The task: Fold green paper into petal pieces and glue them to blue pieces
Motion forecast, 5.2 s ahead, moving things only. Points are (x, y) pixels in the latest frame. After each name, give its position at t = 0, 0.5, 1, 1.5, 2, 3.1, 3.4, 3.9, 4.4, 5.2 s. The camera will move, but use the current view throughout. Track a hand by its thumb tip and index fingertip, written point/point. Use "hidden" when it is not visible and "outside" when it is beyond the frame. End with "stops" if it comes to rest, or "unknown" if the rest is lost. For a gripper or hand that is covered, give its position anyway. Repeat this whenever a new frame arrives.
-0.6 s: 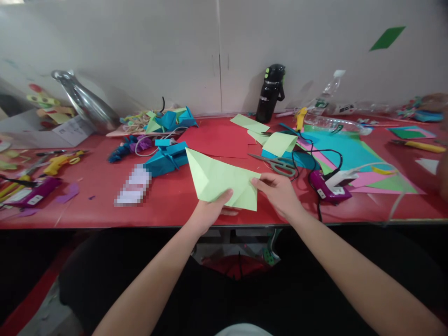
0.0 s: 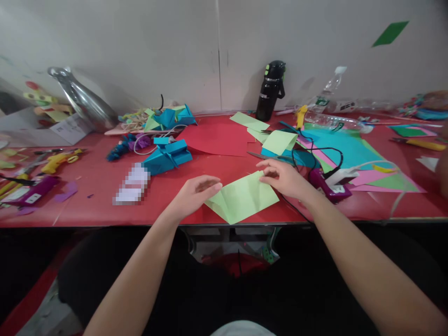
light green folded paper piece: (242, 198) (242, 199) (242, 196) (231, 192) (231, 192) (229, 194) (227, 193) (225, 192) (230, 194) (239, 224)
left hand: (222, 189)/(221, 182) (227, 215)/(237, 207) (224, 215)/(241, 206) (227, 207)/(237, 203) (235, 211)/(238, 196) (235, 211)/(231, 188) (235, 212)/(232, 188) (230, 209)/(234, 194) (226, 204)/(230, 203) (227, 210)/(220, 206)
right hand: (259, 178)/(255, 169) (254, 172)/(251, 174) (254, 186)/(254, 180) (257, 209)/(246, 173) (258, 217)/(243, 198) (233, 184)/(242, 190) (231, 185)/(239, 190) (233, 182)/(245, 182) (224, 185)/(233, 188) (240, 208)/(241, 212)

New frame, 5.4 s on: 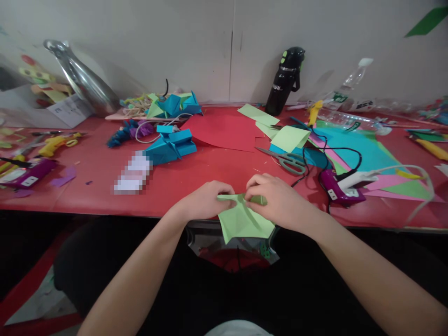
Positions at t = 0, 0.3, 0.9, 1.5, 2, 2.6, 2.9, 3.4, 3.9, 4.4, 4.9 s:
light green folded paper piece: (244, 216) (249, 207) (257, 197) (261, 205) (261, 210) (260, 211) stops
left hand: (237, 202)/(233, 207) (246, 195)/(250, 196) (255, 183)/(255, 185) (256, 189)/(256, 191) (257, 192)/(256, 195) (254, 189)/(251, 198) (255, 189)/(254, 195) (256, 194)/(256, 190) (254, 193)/(255, 193) (254, 192)/(253, 186) (255, 193)/(253, 188)
right hand: (248, 201)/(248, 205) (253, 194)/(254, 196) (260, 182)/(262, 186) (265, 187)/(263, 186) (265, 189)/(261, 194) (264, 193)/(263, 189) (264, 194)/(264, 197) (265, 194)/(264, 199) (265, 194)/(261, 196) (263, 191)/(257, 189) (261, 192)/(254, 193)

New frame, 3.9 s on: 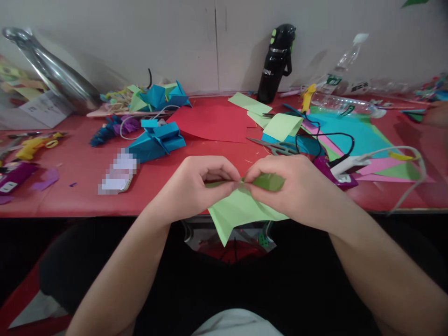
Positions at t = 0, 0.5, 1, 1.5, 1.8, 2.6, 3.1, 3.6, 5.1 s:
light green folded paper piece: (245, 203) (243, 201) (242, 204) (242, 205) (242, 205) (240, 204) (241, 206) (239, 206) (235, 168)
left hand: (239, 186)/(240, 186) (239, 185)/(239, 178) (240, 186)/(238, 181) (241, 184)/(238, 182) (240, 184)/(237, 180) (237, 189)/(237, 183) (234, 188)/(236, 184) (238, 187)/(234, 179) (217, 162)/(213, 157)
right hand: (252, 186)/(248, 189) (249, 183)/(243, 181) (247, 184)/(240, 186) (243, 185)/(240, 186) (244, 186)/(239, 189) (245, 184)/(240, 186) (245, 183)/(238, 184) (244, 183)/(239, 190) (258, 154)/(267, 114)

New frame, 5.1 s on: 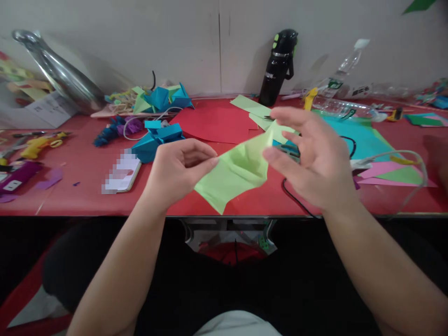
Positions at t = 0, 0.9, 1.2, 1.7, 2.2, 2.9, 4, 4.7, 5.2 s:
light green folded paper piece: (238, 170) (232, 158) (239, 147) (251, 157) (239, 153) (227, 157) (232, 148) (235, 158) (229, 158)
left hand: (220, 163)/(216, 159) (212, 160)/(212, 155) (210, 162)/(220, 156) (222, 173)/(233, 168) (217, 166)/(220, 159) (207, 157)/(203, 153) (208, 156)/(208, 153) (215, 160)/(213, 158) (211, 160)/(209, 154)
right hand: (262, 156)/(271, 117) (247, 179)/(258, 124) (249, 177)/(241, 166) (254, 173)/(249, 165) (258, 168)/(246, 162) (253, 156)/(255, 148) (264, 143)/(252, 148) (261, 147)/(252, 147) (273, 143)/(268, 134)

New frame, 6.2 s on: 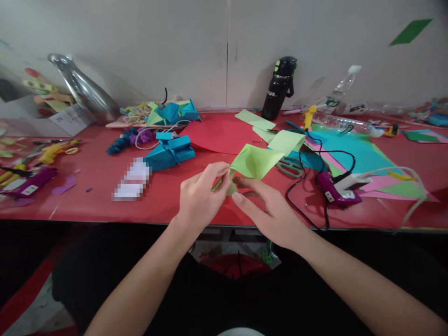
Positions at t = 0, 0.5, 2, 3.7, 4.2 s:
light green folded paper piece: (249, 166) (250, 153) (237, 177) (238, 177) (233, 179)
left hand: (226, 174)/(231, 168) (240, 178)/(235, 170) (232, 204)/(240, 206) unknown
right hand: (237, 198)/(229, 181) (235, 200)/(238, 166) (249, 187)/(245, 187) (247, 194)/(239, 194) (258, 188)/(244, 188)

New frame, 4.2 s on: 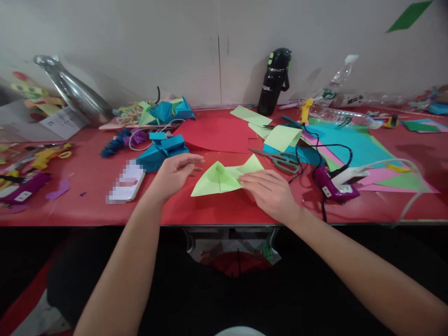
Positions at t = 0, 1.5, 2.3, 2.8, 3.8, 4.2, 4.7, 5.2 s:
light green folded paper piece: (227, 178) (230, 158) (219, 190) (225, 185) (224, 163) (236, 169) (239, 169) (251, 177)
left hand: (200, 167)/(206, 162) (219, 171)/(219, 161) (219, 189)/(218, 181) (208, 181)/(211, 179) (212, 170)/(211, 168) (223, 175)/(221, 174) (223, 175)/(221, 180) (232, 185)/(228, 191)
right hand: (253, 186)/(239, 187) (253, 173)/(252, 173) (256, 188)/(245, 189) (258, 185)/(244, 187) (257, 176)/(251, 169) (252, 170)/(251, 180) (257, 167)/(257, 178) (244, 180)/(243, 169)

